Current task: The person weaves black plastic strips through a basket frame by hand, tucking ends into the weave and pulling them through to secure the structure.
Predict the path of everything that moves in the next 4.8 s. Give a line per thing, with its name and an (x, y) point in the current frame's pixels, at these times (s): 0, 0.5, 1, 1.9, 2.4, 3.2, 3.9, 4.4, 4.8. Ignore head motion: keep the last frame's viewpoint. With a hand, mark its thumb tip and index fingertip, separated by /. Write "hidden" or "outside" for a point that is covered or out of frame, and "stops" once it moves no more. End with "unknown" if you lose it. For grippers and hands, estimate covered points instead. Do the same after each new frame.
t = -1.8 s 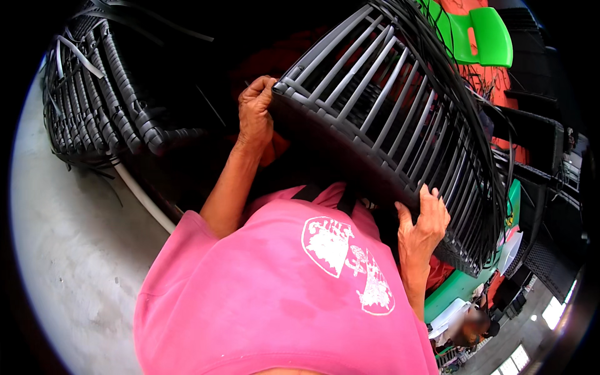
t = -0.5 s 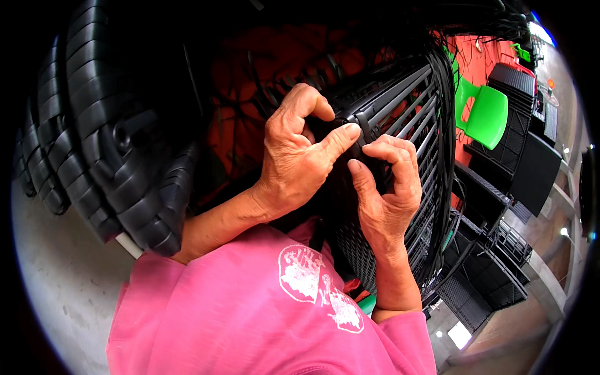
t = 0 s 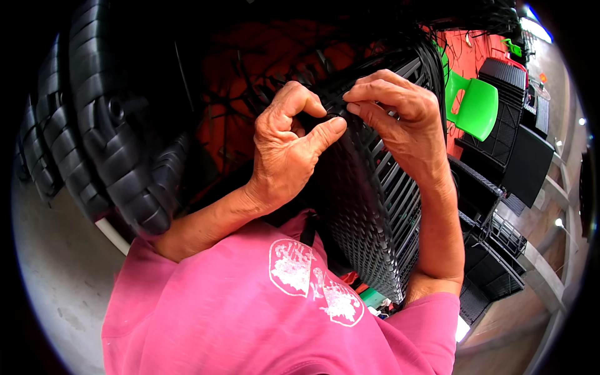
black woven basket frame: (380, 178) (382, 185) (381, 189) (354, 154) stops
black plastic strip: hidden hidden hidden (409, 263) (408, 288) (436, 264) (406, 300) (365, 326) (409, 312)
left hand: (342, 125)/(319, 121) (335, 121)/(324, 118) (333, 119)/(315, 117) (336, 55)/(331, 37) (409, 270)/(412, 272) (412, 262)/(417, 260) (411, 272)/(406, 270) (371, 305)/(366, 297) (408, 308)/(402, 303)
right hand: (358, 103)/(357, 93) (354, 101)/(345, 93) (340, 96)/(327, 97) (410, 273)/(411, 269) (400, 306)/(400, 303) (426, 278)/(436, 278) (403, 329)/(408, 327) (386, 345)/(391, 337) (387, 316)/(391, 297)

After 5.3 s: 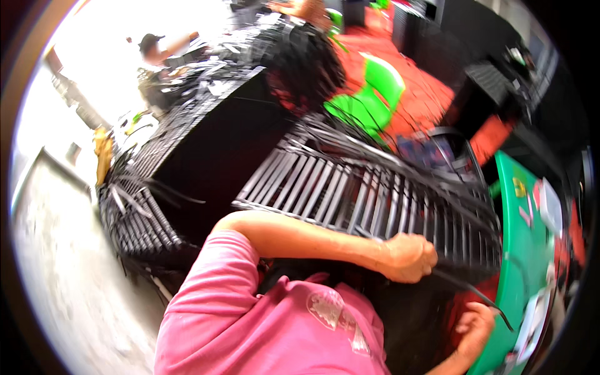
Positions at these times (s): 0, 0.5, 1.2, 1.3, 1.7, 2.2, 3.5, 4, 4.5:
black woven basket frame: (370, 202) (370, 202) (370, 202) (370, 202) (385, 217) (388, 221) stops
black plastic strip: (455, 279) (444, 313) (443, 343) (454, 349) (526, 301) (468, 271) (481, 233) (473, 237) (475, 240)
left hand: (420, 277)/(417, 275) (420, 292)/(415, 291) (449, 256)/(461, 231) (467, 249)/(481, 217) (477, 305)/(494, 280) (472, 295)/(482, 286) (480, 224)/(476, 231) (461, 243)/(461, 236) (451, 243)/(455, 241)
right hand: (495, 312)/(478, 311) (453, 332)/(454, 333) (429, 339)/(425, 328) (449, 342)/(446, 337) (526, 306)/(522, 299) (507, 255)/(507, 260) (483, 242)/(483, 237) (487, 248)/(488, 244) (490, 250)/(489, 250)

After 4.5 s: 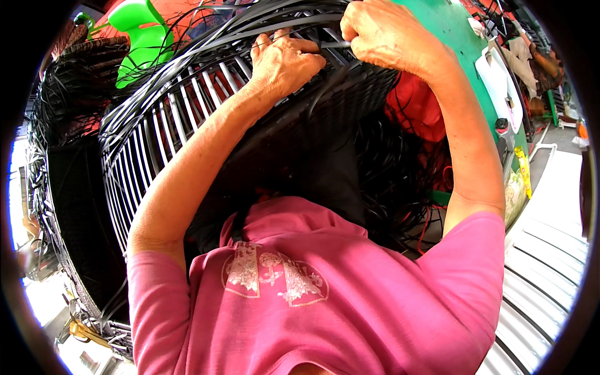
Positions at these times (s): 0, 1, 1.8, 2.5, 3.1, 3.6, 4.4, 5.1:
black plastic strip: (335, 44) (296, 58) (307, 75) (269, 66) (275, 92) (232, 99) (205, 115) (185, 135)
left hand: (309, 70)/(315, 63) (284, 55)/(288, 54) (294, 79)/(297, 67) (254, 82)/(256, 77) (268, 95)/(263, 88) (222, 101)/(227, 101) (198, 122)/(202, 116) (181, 139)/(184, 136)
right hand: (364, 42)/(363, 42) (309, 59)/(301, 54) (319, 62)/(315, 64) (281, 67)/(273, 65) (278, 88)/(278, 86) (237, 97)/(230, 91) (209, 120)/(206, 115) (184, 142)/(184, 134)

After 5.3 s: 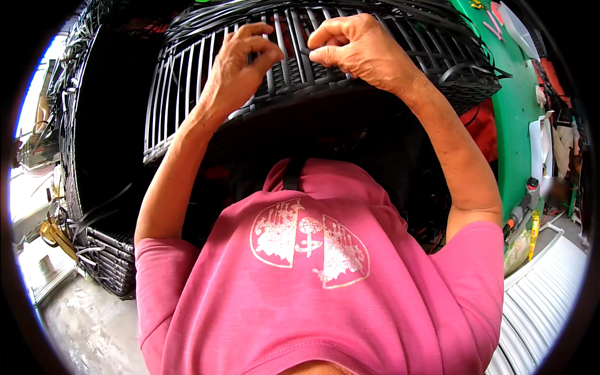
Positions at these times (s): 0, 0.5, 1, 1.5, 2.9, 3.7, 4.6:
black plastic strip: (307, 54) (284, 66) (262, 69) (247, 72) (212, 103) (188, 113) (173, 123)
left hand: (276, 58)/(281, 56) (277, 74)/(277, 72) (237, 73)/(242, 70) (240, 81)/(242, 80) (202, 107)/(207, 98) (184, 117)/(188, 108) (161, 127)/(165, 119)
right hand: (311, 55)/(311, 54) (291, 66)/(290, 57) (267, 71)/(274, 68) (251, 72)/(248, 64) (219, 95)/(224, 93) (190, 111)/(194, 105) (173, 116)/(177, 111)

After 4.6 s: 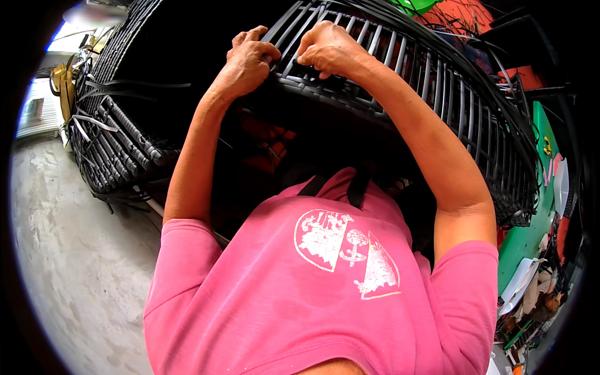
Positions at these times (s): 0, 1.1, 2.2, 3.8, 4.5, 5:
black plastic strip: (286, 64) (265, 56) (243, 55) (189, 65) (526, 218) (522, 212)
left hand: (270, 57)/(278, 54) (261, 59)/(255, 52) (228, 45)/(230, 43) (158, 71)/(154, 77) (495, 114)/(504, 111) (516, 186)/(517, 184)
right hand: (297, 59)/(301, 58) (270, 52)/(275, 52) (268, 65)/(269, 55) (549, 218)/(544, 223) (530, 224)/(524, 221) (523, 230)/(526, 232)

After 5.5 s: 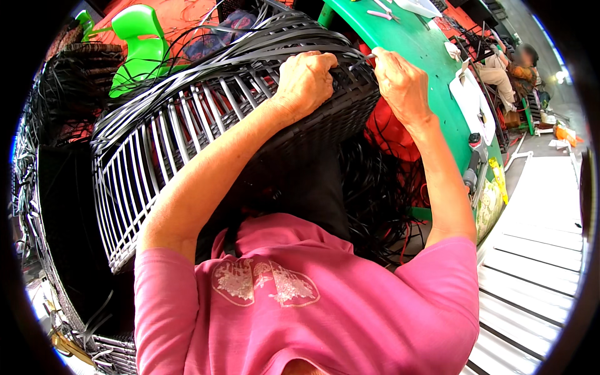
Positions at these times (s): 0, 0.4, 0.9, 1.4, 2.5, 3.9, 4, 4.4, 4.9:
black plastic strip: (358, 62) (350, 62) (347, 70) (342, 74) (354, 63) (339, 71) (339, 70) stops
left hand: (325, 70)/(332, 65) (342, 60)/(331, 68) (342, 69)/(329, 74) (321, 58)/(317, 66) (336, 88)/(314, 96) (334, 71)/(326, 79) (332, 75)/(325, 82) (327, 78)/(323, 77) (325, 73)/(326, 66)
right hand: (378, 62)/(377, 53) (358, 65)/(375, 81) (362, 56)/(364, 59) (374, 85)/(369, 73) (368, 55)/(373, 59) (359, 63)/(356, 59) (356, 63)/(354, 60) (354, 61)/(349, 52) (360, 63)/(357, 65)

